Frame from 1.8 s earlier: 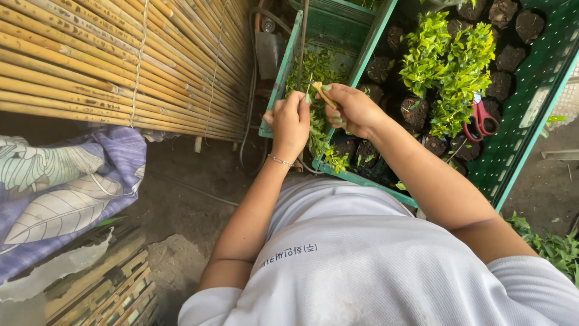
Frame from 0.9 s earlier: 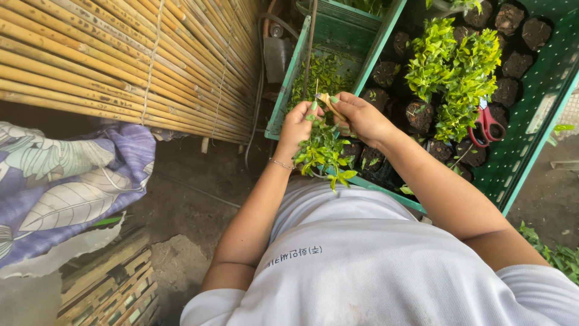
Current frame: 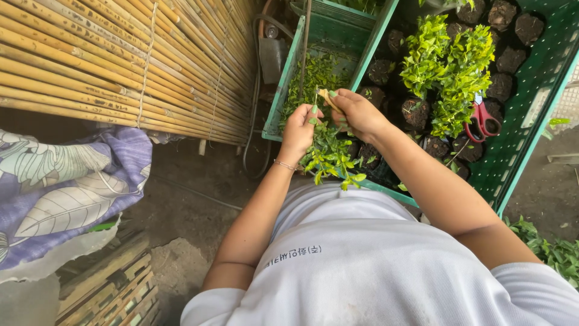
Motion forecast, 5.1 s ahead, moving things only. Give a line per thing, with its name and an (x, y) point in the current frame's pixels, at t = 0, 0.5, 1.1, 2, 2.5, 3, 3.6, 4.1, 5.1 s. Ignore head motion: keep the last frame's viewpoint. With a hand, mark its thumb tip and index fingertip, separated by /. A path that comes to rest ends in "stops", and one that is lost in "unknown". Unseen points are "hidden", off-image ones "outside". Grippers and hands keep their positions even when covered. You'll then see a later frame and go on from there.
small yellow-handled knife: (328, 100) (331, 107) (318, 98) (323, 103) (334, 78) (359, 153) stops
red-handled scissors: (480, 117) (480, 117) (480, 117) (480, 117) (480, 117) (480, 117) (480, 117) (478, 104) (428, 170)
leafy cutting with a long stem: (323, 136) (313, 135) (307, 135) (306, 132) (309, 131) (333, 124) (348, 92) (329, 86) (366, 110)
left hand: (317, 110)/(320, 116) (316, 111)/(323, 119) (309, 109)/(315, 116) (311, 108)/(316, 117) (313, 110)/(322, 115) (335, 104)/(336, 104) (321, 89)/(314, 93) (316, 100)/(308, 101) (356, 119)/(349, 120)
right hand: (334, 95)/(333, 103) (336, 104)/(333, 113) (322, 96)/(323, 106) (329, 101)/(326, 111) (339, 75)/(339, 84) (362, 154)/(362, 150) (488, 113)/(491, 111) (469, 114)/(491, 105) (416, 198)/(407, 182)

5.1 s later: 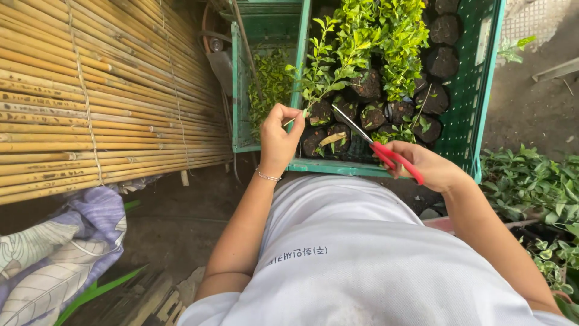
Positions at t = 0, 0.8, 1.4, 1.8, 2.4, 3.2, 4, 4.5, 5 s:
red-handled scissors: (380, 149) (361, 137) (435, 112) (445, 78) (438, 87) stops
leafy cutting with a long stem: (310, 101) (317, 120) (295, 120) (316, 107) (380, 78) (380, 63) hidden hidden hidden
small bunch of leafy shoot tips: hidden hidden (336, 113) (336, 113) (336, 113) (336, 113) (336, 110) (350, 99) (298, 93)
left hand: (304, 114)/(297, 116) (318, 129)/(311, 128) (301, 122)/(295, 121) (322, 109)/(320, 106) (366, 88)/(358, 74) (301, 97)/(294, 87) (327, 112)/(338, 110) (334, 101)/(338, 97) (298, 105)/(299, 99)
right hand: (389, 172)/(379, 158) (365, 141)/(362, 145) (438, 139)/(420, 106) (433, 94)/(439, 92) (399, 83)/(399, 75) (378, 72)/(377, 70) (431, 105)/(433, 93) (353, 149)/(341, 141) (334, 140)/(331, 132)

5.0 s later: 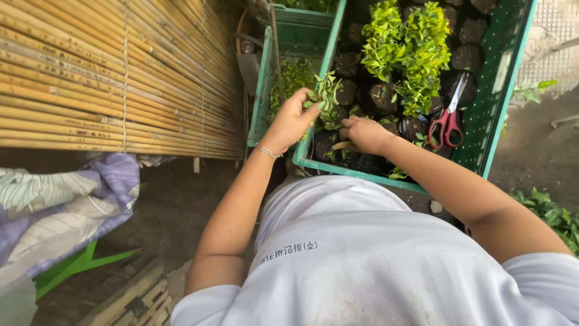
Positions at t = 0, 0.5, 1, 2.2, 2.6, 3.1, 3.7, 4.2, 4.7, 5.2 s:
small yellow-handled knife: (341, 145) (334, 112) (285, 91) (283, 69) (281, 79) (275, 66) (264, 102) (264, 105) (276, 65) (280, 91)
small bunch of leafy shoot tips: (325, 93) (283, 96) (269, 87) (264, 94) (265, 97) (261, 91) (261, 96) (264, 96) (268, 102) (268, 134)
left hand: (322, 106)/(323, 101) (289, 110)/(287, 109) (278, 105)/(277, 101) (273, 103)/(275, 107) (272, 94)/(273, 85) (271, 97)/(279, 101) (271, 99)/(278, 102) (273, 103)/(277, 104) (276, 107)/(282, 111) (271, 108)/(281, 114)
right hand: (348, 149)/(346, 141) (346, 121)/(335, 107) (283, 102)/(284, 98) (277, 83)/(275, 79) (277, 87)/(275, 84) (291, 66)/(282, 64) (284, 82)/(285, 103) (284, 89)/(287, 108) (292, 57)/(291, 69) (284, 98)/(283, 97)

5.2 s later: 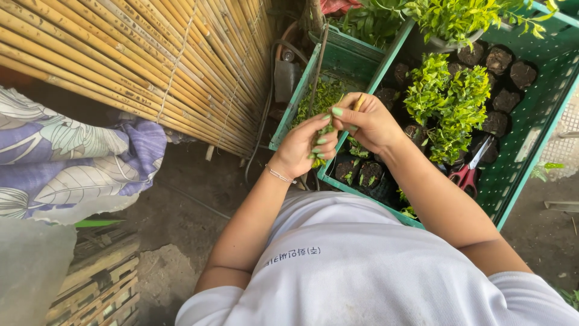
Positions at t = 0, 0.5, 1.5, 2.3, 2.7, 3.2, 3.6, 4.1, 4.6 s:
small yellow-handled knife: (359, 103) (347, 100) (338, 116) (358, 88) hidden hidden hidden hidden hidden
small bunch of leafy shoot tips: (322, 140) (324, 109) (319, 108) (324, 117) (351, 139) (415, 151) (457, 138) (450, 135) (430, 135)
left hand: (325, 118)/(333, 126) (326, 114)/(328, 119) (319, 116)/(319, 121) (323, 119)/(323, 124) (339, 124)/(345, 122) (391, 143)/(395, 145) (417, 145)/(413, 136) (398, 134)/(396, 133) (390, 142)/(390, 140)
right hand: (338, 112)/(337, 111) (345, 102)/(337, 102) (342, 105)/(335, 118) (354, 92)/(351, 92) (361, 141)/(353, 122) (408, 148)/(413, 135) (449, 135)/(457, 136) (444, 137)/(447, 127) (435, 140)/(430, 130)

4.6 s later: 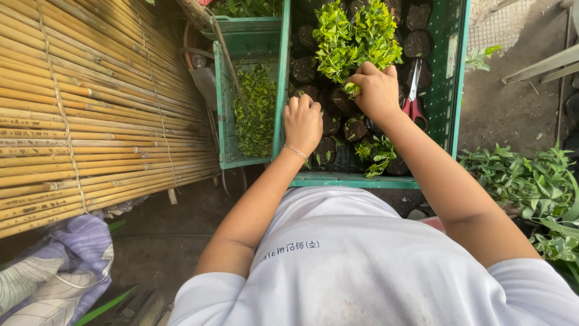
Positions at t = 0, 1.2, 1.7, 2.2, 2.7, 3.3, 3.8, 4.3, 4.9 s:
small yellow-handled knife: hidden (480, 111) (506, 140) (448, 124) (395, 114) (357, 142) (339, 110) (384, 68) (343, 85)
branched leafy sprig: (378, 152) (378, 152) (383, 143) (377, 150) (338, 146) (318, 121) (316, 96) (273, 126) (275, 134)
left hand: (318, 115)/(317, 113) (367, 136)/(364, 127) (383, 147)/(382, 144) (350, 168)/(357, 167) (338, 152)/(342, 140) (300, 133)/(309, 125) (312, 122)/(310, 121) (284, 129)/(268, 110) (275, 133)/(277, 124)
right hand: (360, 91)/(350, 83) (459, 109)/(471, 108) (486, 137)/(486, 129) (417, 128)/(412, 118) (365, 117)/(363, 115) (341, 132)/(330, 120) (330, 88)/(331, 83) (351, 67)/(345, 68) (290, 125)/(296, 137)

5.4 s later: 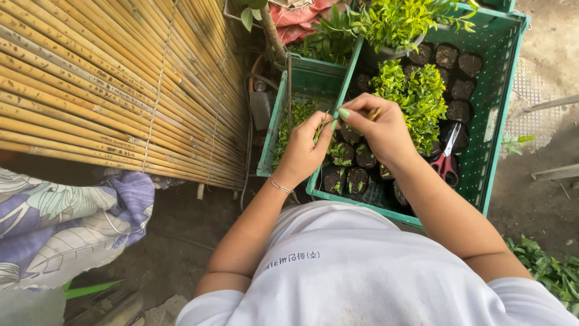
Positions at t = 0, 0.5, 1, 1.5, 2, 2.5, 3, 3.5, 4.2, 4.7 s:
small yellow-handled knife: (374, 114) (328, 94) (310, 115) (312, 95) (304, 123) (309, 120) (313, 110) (304, 131) (303, 132) (298, 117)
branched leafy sprig: (327, 129) (288, 130) (290, 127) (288, 134) (285, 132) (285, 137) (292, 147) (297, 162) (300, 163) (301, 165)
left hand: (332, 124)/(333, 123) (295, 123)/(298, 122) (292, 120)/(290, 119) (290, 128)/(289, 130) (286, 131)/(287, 130) (287, 135)/(288, 134) (293, 139)/(298, 142) (292, 136)/(300, 140) (289, 140)/(296, 140) (288, 142)/(295, 140)
right hand: (348, 114)/(345, 105) (325, 106)/(319, 91) (311, 115)/(307, 126) (314, 93)/(311, 104) (305, 117)/(303, 131) (312, 113)/(309, 128) (314, 106)/(312, 120) (305, 124)/(303, 138) (307, 125)/(306, 139) (301, 113)/(299, 125)

